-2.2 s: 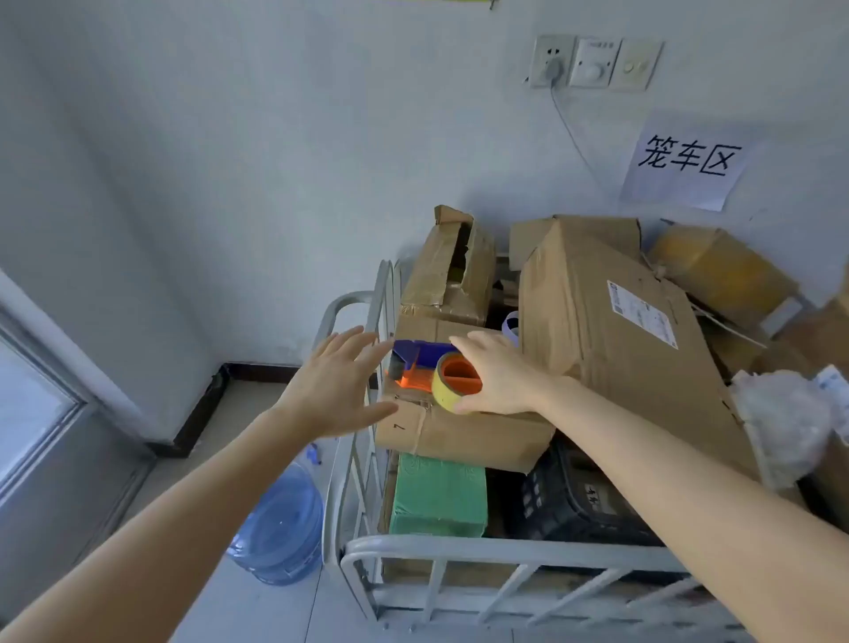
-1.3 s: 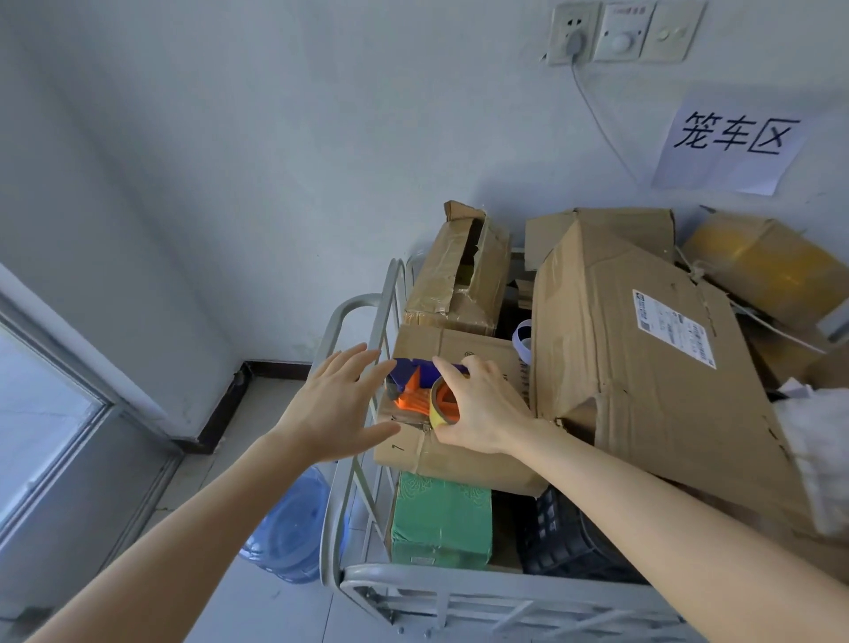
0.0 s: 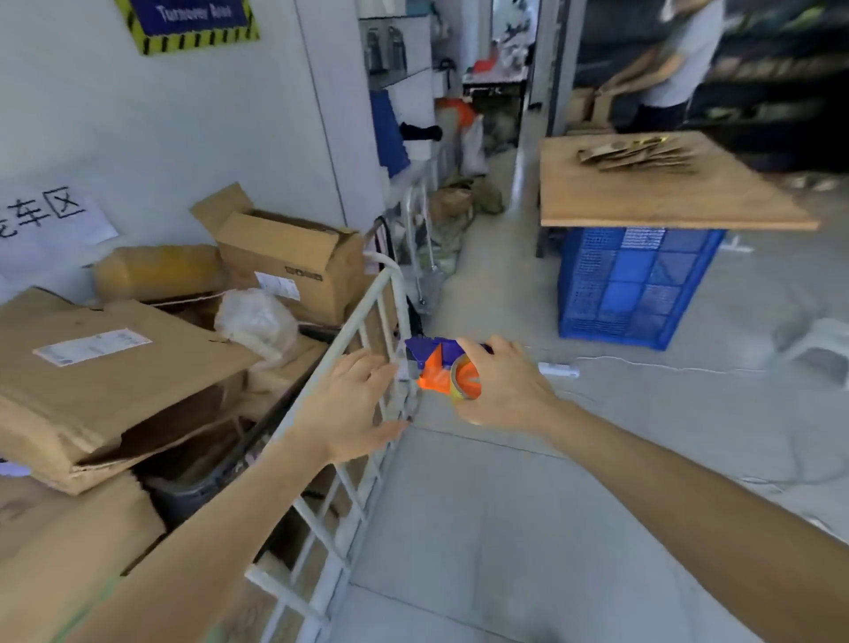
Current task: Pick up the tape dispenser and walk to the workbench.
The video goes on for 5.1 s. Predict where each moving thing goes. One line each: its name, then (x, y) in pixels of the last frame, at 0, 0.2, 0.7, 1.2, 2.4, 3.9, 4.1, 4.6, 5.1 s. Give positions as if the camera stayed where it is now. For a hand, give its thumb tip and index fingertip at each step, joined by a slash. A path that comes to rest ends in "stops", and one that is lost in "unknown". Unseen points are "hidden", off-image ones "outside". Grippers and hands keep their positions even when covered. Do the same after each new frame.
orange and blue tape dispenser: (443, 369) (544, 344) (721, 296) (799, 234) outside (772, 120) (747, 119) (696, 126) (671, 137)
left hand: (403, 424)/(388, 378) (513, 383)/(491, 346) (692, 313)/(679, 286) (751, 241)/(739, 227) outside/(848, 169) (783, 120)/(757, 124) (761, 117)/(734, 120) (724, 115)/(698, 120) (715, 119)/(695, 129)
right hand: (454, 399)/(457, 339) (562, 370)/(567, 318) (746, 307)/(764, 265) (813, 232)/(835, 207) outside (800, 112)/(789, 98) (772, 111)/(761, 97) (719, 117)/(702, 107) (693, 129)/(675, 121)

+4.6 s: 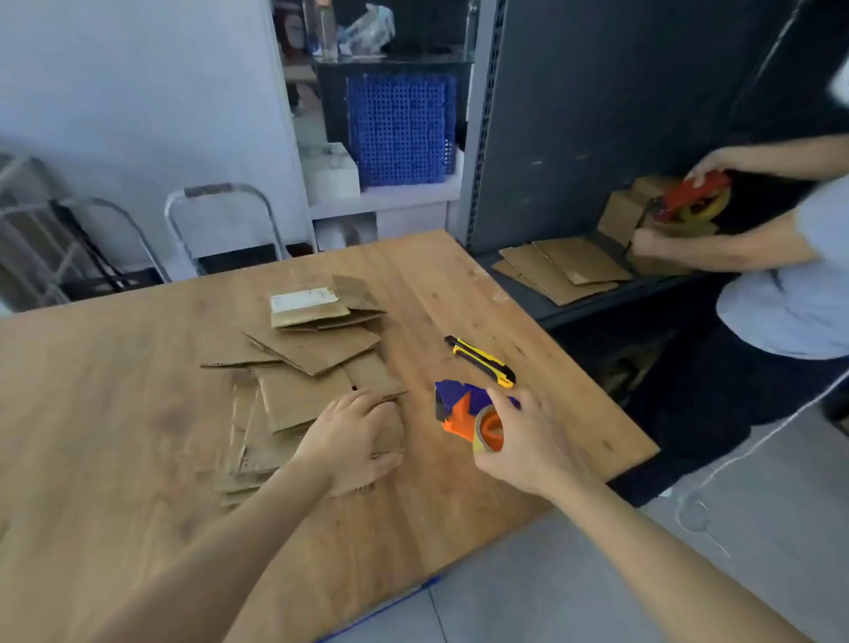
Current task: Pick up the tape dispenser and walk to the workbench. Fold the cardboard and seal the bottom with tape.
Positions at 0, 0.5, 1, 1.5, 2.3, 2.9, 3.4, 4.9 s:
orange and blue tape dispenser: (471, 414) (462, 389) (455, 388) (472, 393) stops
small cardboard box with white label: (320, 302) (320, 302) (320, 302) (320, 302) (315, 302) (211, 303) (105, 463) (108, 455)
left hand: (405, 453)/(397, 400) (405, 437)/(371, 414) (355, 418)/(334, 374) (301, 387)/(286, 347) (304, 346)/(284, 320) (176, 346)/(131, 297) outside (82, 489)/(52, 440)
right hand: (476, 448)/(491, 382) (471, 416)/(482, 363) (439, 401)/(468, 351) (365, 349)/(367, 330) (369, 295)/(370, 305) (269, 266)/(273, 282) (169, 412)/(156, 421) (71, 494)/(89, 390)

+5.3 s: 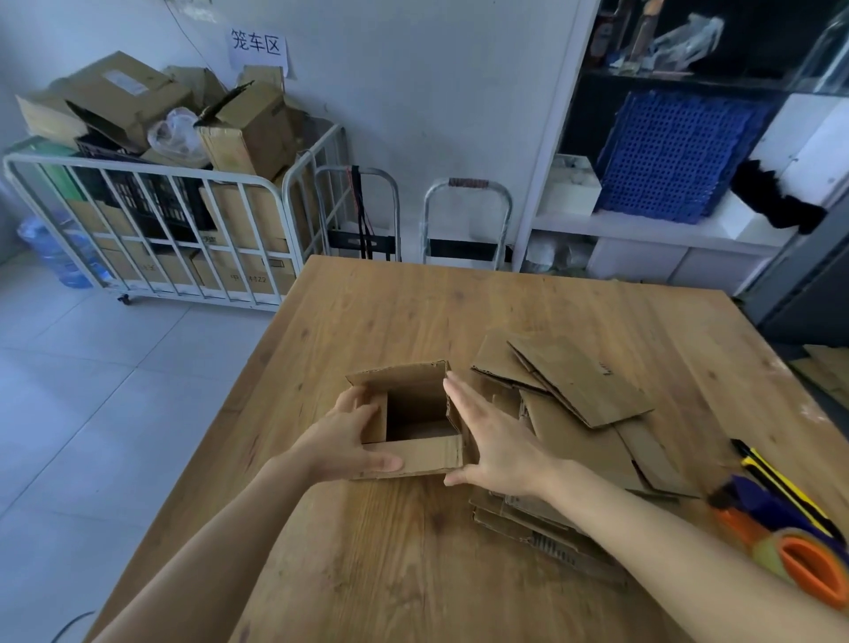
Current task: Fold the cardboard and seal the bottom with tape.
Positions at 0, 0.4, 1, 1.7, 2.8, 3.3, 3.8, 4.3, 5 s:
orange and blue tape dispenser: (779, 537) (779, 537) (779, 537) (779, 537) (779, 537) (779, 537) (779, 537) (769, 542) (620, 370)
small cardboard box with white label: (407, 422) (408, 415) (409, 417) (412, 433) (422, 437) (580, 426) (604, 444) (618, 446) (496, 414)
left hand: (405, 458)/(378, 399) (405, 423)/(388, 399) (383, 395)/(359, 348) (404, 427)/(397, 387) (433, 442)/(462, 384) (613, 453)/(637, 347) (633, 485)/(626, 391) (631, 483)/(651, 391) (484, 432)/(516, 345)
right hand: (439, 478)/(441, 372) (428, 447)/(427, 403) (440, 410)/(463, 354) (455, 427)/(425, 394) (584, 451)/(566, 424) (679, 425)/(659, 398) (831, 522)/(796, 495) (795, 540)/(802, 535) (644, 377)/(638, 330)

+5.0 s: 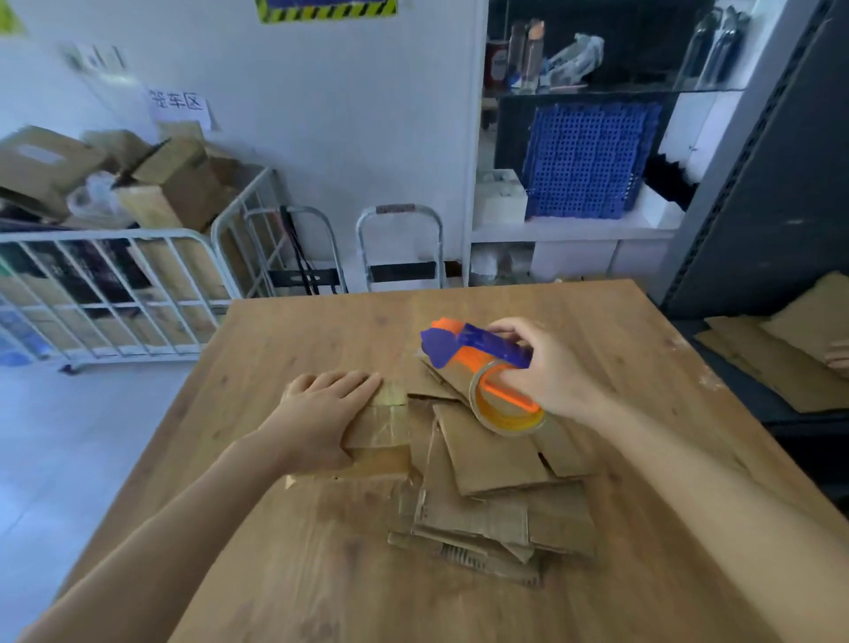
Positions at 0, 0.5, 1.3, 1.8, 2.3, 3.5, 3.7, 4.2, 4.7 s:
orange and blue tape dispenser: (483, 373) (317, 398) (272, 432) (271, 436) (275, 428) (257, 426) (259, 420) (255, 430) (252, 434)
small cardboard box with white label: (361, 435) (291, 479) (272, 484) (252, 483) stops
left hand: (360, 453)/(384, 364) (288, 488)/(320, 414) (235, 483)/(264, 442) (229, 436)/(235, 450) (232, 436)/(233, 449) (187, 465)/(194, 472) (225, 455)/(213, 464) (238, 481)/(213, 467) (214, 465)/(213, 472)
right hand: (496, 377)/(487, 333) (324, 406)/(323, 361) (282, 441)/(282, 394) (288, 449)/(273, 404) (295, 435)/(269, 401) (274, 429)/(245, 405) (277, 422)/(254, 393) (276, 434)/(248, 408) (273, 440)/(245, 414)

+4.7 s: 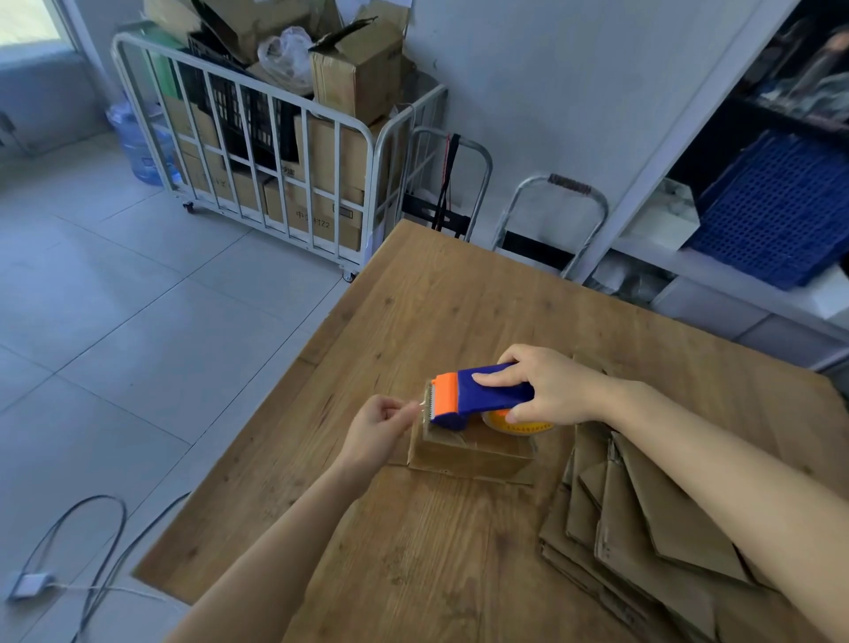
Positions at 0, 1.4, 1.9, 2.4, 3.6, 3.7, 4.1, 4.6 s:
orange and blue tape dispenser: (486, 398) (491, 407) (551, 445) (564, 460) (536, 502) (531, 499) (529, 515) (529, 560)
small cardboard box with white label: (471, 445) (465, 449) (441, 434) (453, 437) (443, 441) stops
left hand: (420, 404)/(408, 406) (437, 458)/(451, 379) (392, 439)/(421, 363) (466, 495)/(488, 387) (498, 460)/(485, 404) (497, 458)/(484, 405) (495, 461)/(486, 405) (480, 420)/(481, 391)
right hand: (499, 412)/(469, 369) (506, 421)/(478, 372) (565, 462)/(537, 413) (581, 485)/(555, 421) (555, 522)/(550, 506) (547, 515)/(544, 501) (545, 523)/(528, 495) (546, 556)/(536, 514)

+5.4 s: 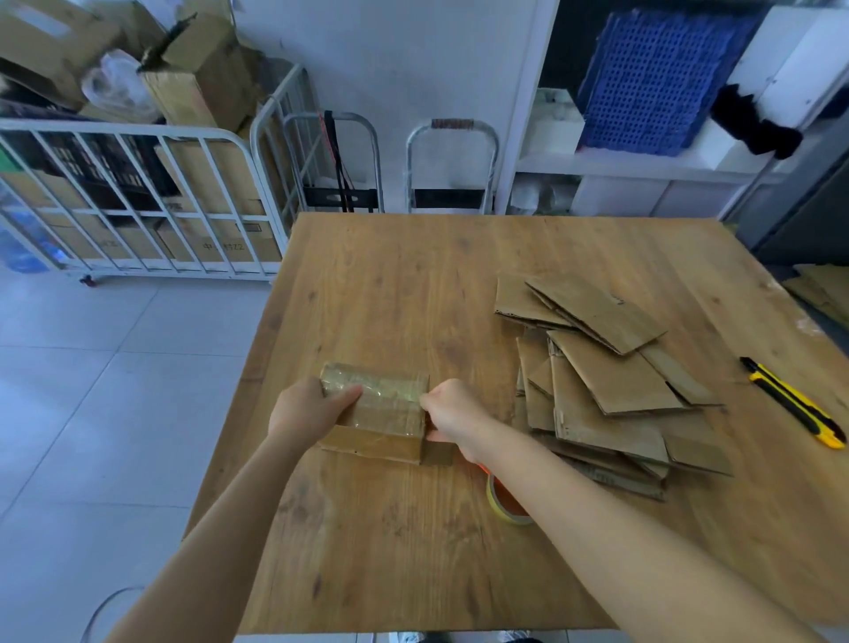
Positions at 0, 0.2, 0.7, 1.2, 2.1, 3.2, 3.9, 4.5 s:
small cardboard box with white label: (374, 412) (368, 413) (350, 354) (366, 364) (412, 343) (323, 215) (305, 185) (342, 185)
left hand: (359, 383)/(327, 407) (357, 383)/(332, 412) (338, 389)/(307, 352) (360, 380)/(343, 336) (380, 394)/(354, 337) (302, 270)/(303, 244) (300, 268)/(298, 229) (456, 289)/(452, 247)
right hand: (427, 405)/(417, 417) (414, 368)/(416, 392) (401, 377)/(414, 355) (452, 340)/(444, 329) (416, 384)/(401, 343) (330, 246)/(340, 201) (317, 221)/(335, 175) (529, 283)/(537, 261)

